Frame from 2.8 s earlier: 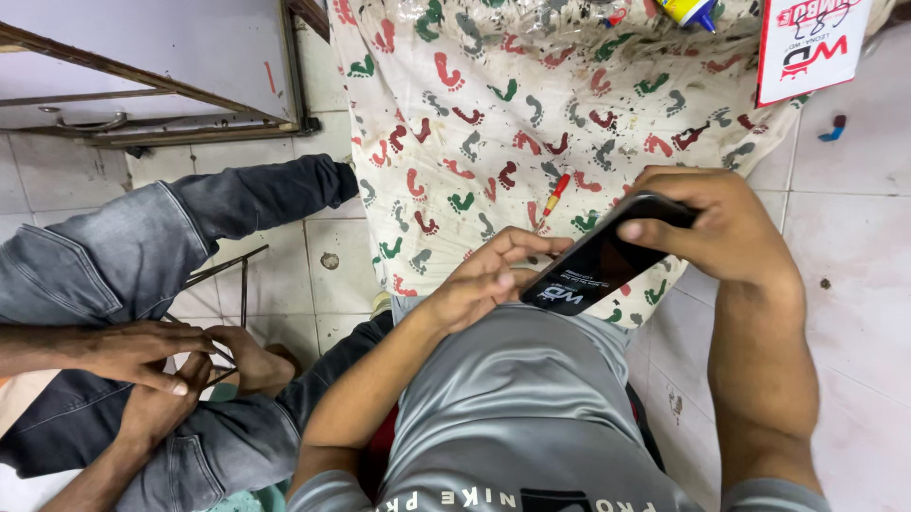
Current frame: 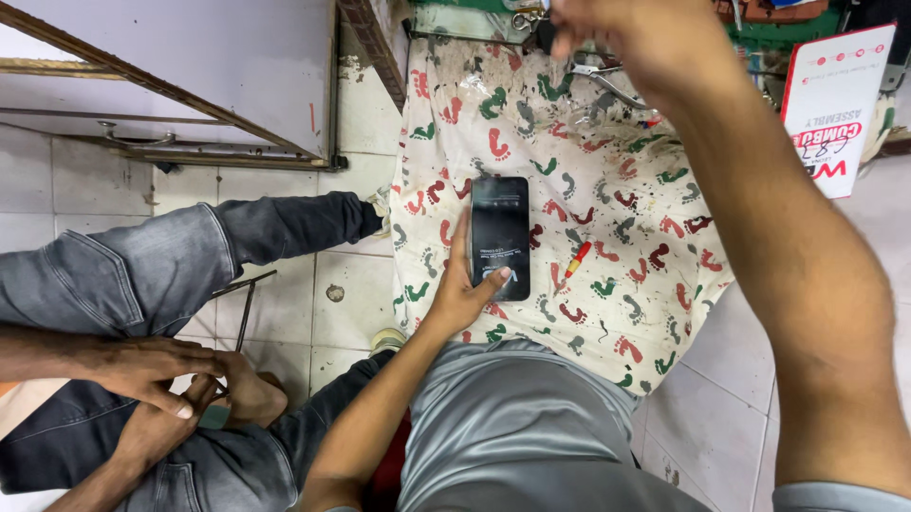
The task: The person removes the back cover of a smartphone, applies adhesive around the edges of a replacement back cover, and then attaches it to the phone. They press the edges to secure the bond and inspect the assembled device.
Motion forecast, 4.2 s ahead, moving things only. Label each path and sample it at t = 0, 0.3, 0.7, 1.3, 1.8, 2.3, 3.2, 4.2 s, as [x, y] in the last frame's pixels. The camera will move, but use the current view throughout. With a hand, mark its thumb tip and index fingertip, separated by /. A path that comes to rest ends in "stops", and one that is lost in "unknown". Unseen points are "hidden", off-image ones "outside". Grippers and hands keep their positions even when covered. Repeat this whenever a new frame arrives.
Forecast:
black smartphone with exposed battery: [500, 238] [483, 218] [497, 239] [529, 257] [538, 263] [543, 268] [546, 274] [560, 289]
small metal blade: hidden [552, 238] [551, 295] [568, 318] [571, 327] [573, 334] [591, 341] hidden
left hand: [508, 266]/[479, 212] [516, 274]/[519, 257] [541, 301]/[540, 289] [558, 323]/[559, 312] [558, 331]/[563, 318] [561, 339]/[567, 325] [558, 340]/[561, 327] [556, 351]/[565, 337]

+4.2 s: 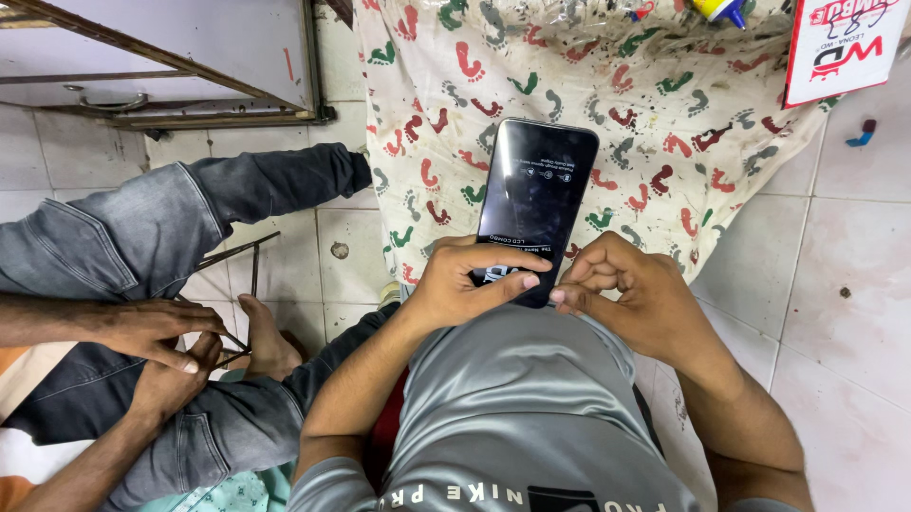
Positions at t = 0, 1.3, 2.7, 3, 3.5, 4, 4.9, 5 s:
black smartphone with exposed battery: [532, 212] [533, 210] [557, 275] [523, 249] [500, 235] [495, 214] [506, 216] [504, 218]
left hand: [531, 279]/[540, 263] [518, 267]/[527, 251] [468, 238]/[462, 225] [435, 206]/[505, 160] [424, 221]/[471, 147] [466, 258]/[465, 164] [476, 249]/[483, 163] [481, 255]/[481, 168]
right hand: [562, 294]/[579, 280] [556, 291]/[567, 227] [605, 325]/[617, 317] [550, 317]/[538, 320] [545, 315]/[528, 311] [504, 286]/[514, 271] [517, 287]/[526, 277] [519, 289]/[528, 280]

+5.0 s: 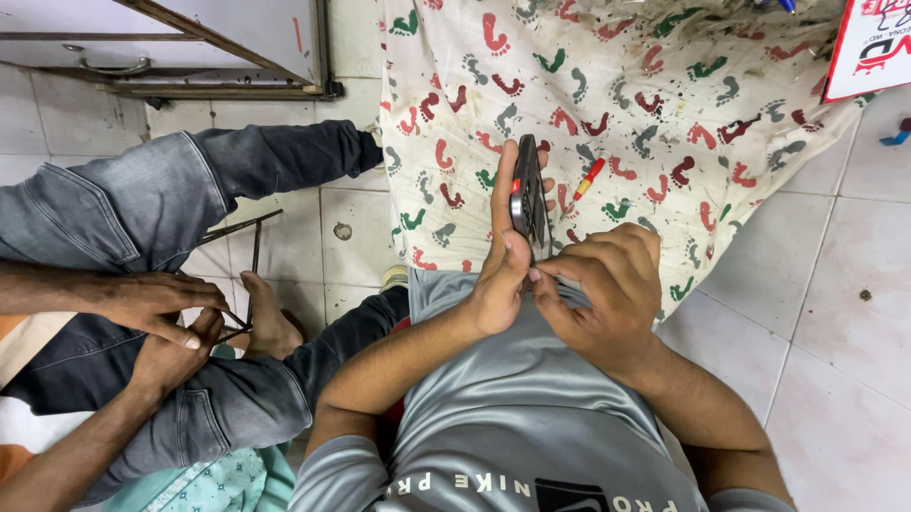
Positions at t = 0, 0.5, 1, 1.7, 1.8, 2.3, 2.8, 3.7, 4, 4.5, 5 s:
black smartphone with exposed battery: [530, 202] [556, 218] [506, 227] [481, 236] [489, 236] [490, 237] [479, 230] [484, 234] [467, 232] stops
white and red combo box: [871, 44] [871, 44] [871, 44] [871, 44] [871, 44] outside outside stops
gray phone back cover: hidden hidden hidden hidden hidden hidden hidden hidden [595, 78] [598, 159] [592, 166]
left hand: [508, 239]/[507, 149] [531, 242]/[545, 166] [461, 183]/[513, 152] [464, 171]/[460, 172] [477, 173]/[471, 170] [486, 177]/[475, 167] [469, 170]/[463, 163] [475, 158]/[446, 115] [565, 171]/[524, 82] [565, 211]/[574, 156] [560, 214]/[569, 161]
right hand: [539, 276]/[550, 267] [545, 268]/[560, 262] [601, 218]/[612, 233] [607, 26]/[616, 22] outside outside unknown

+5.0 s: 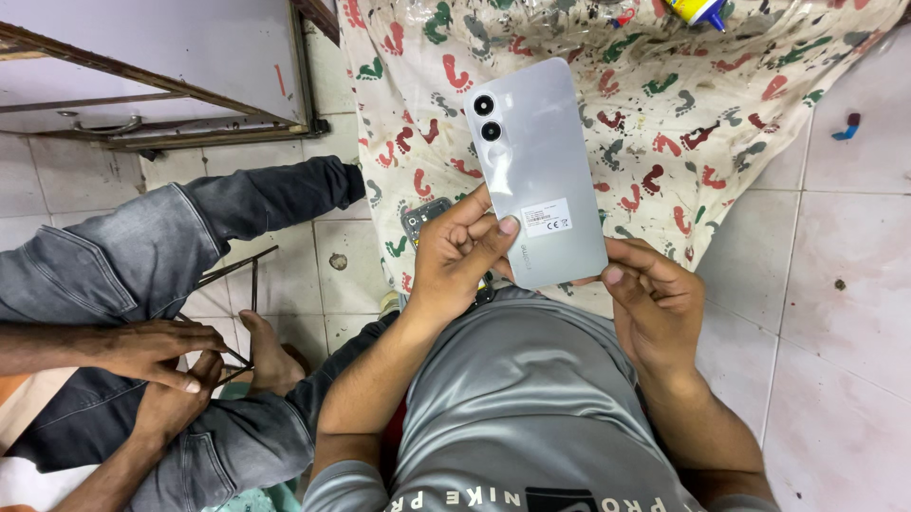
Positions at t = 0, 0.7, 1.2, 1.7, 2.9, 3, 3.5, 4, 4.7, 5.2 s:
gray phone back cover: [537, 175] [552, 198] [487, 215] [484, 239] [521, 271] [525, 271] [530, 275] [523, 265] [519, 262] [515, 262]
left hand: [509, 222]/[517, 173] [524, 265]/[529, 216] [442, 251]/[477, 154] [389, 214]/[540, 190] [487, 247]/[545, 283] [495, 247]/[545, 284] [493, 233]/[566, 279] [476, 218]/[558, 259] [477, 216]/[561, 254] [472, 213]/[557, 239]
right hand: [609, 272]/[601, 243] [607, 267]/[605, 244] [539, 309]/[537, 298] [526, 338]/[530, 324] [512, 243]/[519, 222] [513, 235]/[522, 220] [522, 235]/[534, 220] [509, 219]/[517, 208] [486, 196]/[500, 193] [486, 197]/[501, 193]

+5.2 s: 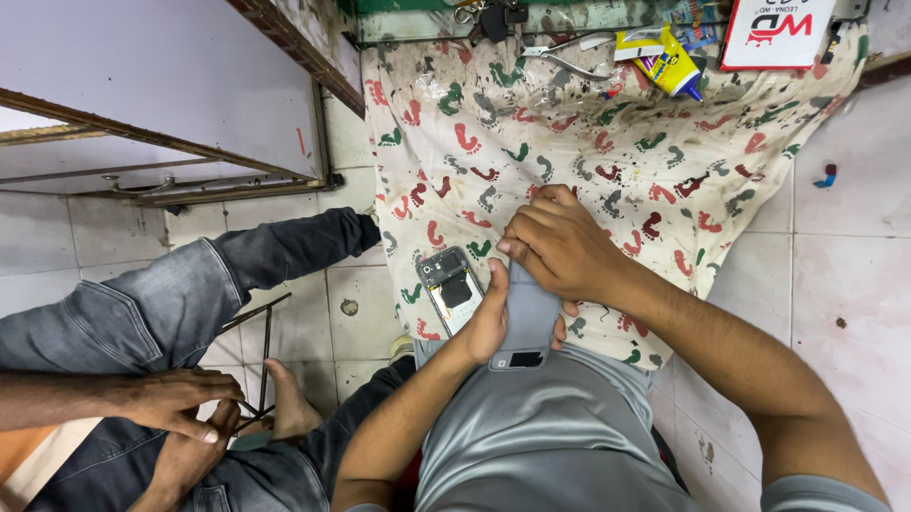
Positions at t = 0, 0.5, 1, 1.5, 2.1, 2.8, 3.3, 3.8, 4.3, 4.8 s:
gray phone back cover: [530, 306] [516, 288] [509, 290] [517, 299] [550, 308] [529, 310] [530, 286] [503, 298] [522, 298] [525, 305]
yellow glue tube with blue nozzle: [665, 61] [647, 52] [624, 236] [610, 278] [618, 296] [640, 276] [629, 281] [610, 316] [611, 328] [603, 343]
left hand: [489, 261]/[567, 284] [480, 248]/[557, 252] [478, 248]/[549, 254] [487, 257]/[563, 266] [550, 317]/[553, 293] [535, 307]/[553, 275] [568, 312]/[562, 274] [546, 313]/[514, 272] [541, 316]/[540, 298] [537, 319]/[534, 303]
right hand: [503, 247]/[516, 243] [673, 40]/[670, 15] [626, 216]/[604, 185] [615, 259]/[606, 227] [585, 307]/[584, 289] [650, 254]/[633, 231] [646, 279]/[669, 247] [605, 322]/[620, 302] [609, 331]/[627, 320] [599, 352]/[610, 338]

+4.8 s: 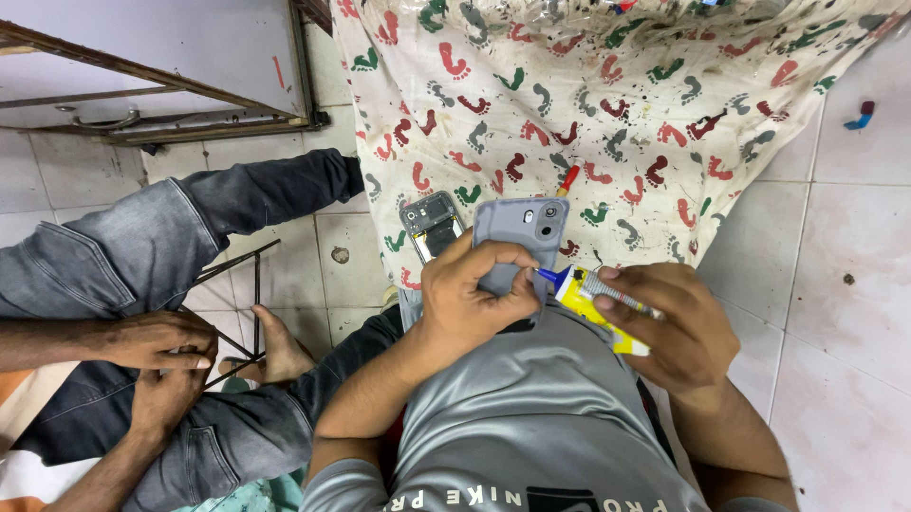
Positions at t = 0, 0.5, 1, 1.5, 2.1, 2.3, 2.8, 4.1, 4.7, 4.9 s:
gray phone back cover: [515, 259] [533, 289] [520, 256] [511, 251] [523, 267] [537, 270] [544, 273] [532, 261] stops
yellow glue tube with blue nozzle: [598, 303] [624, 282] [623, 275] [608, 286] [628, 281] [626, 281] [626, 280] [557, 302] [572, 298] [574, 294]
left hand: [528, 274]/[525, 257] [525, 291]/[530, 280] [543, 279]/[536, 258] [534, 267]/[530, 259] [516, 272]/[518, 264] [522, 260]/[521, 259] [494, 262]/[546, 196] [487, 298]/[511, 197] stops
right hand: [594, 310]/[606, 295] [633, 290]/[625, 262] [626, 284]/[639, 262] [604, 298]/[627, 281] [642, 287]/[642, 266] [625, 287]/[644, 267] [616, 289]/[625, 259] [563, 294]/[558, 279] [573, 293]/[569, 272] [574, 287]/[571, 268]

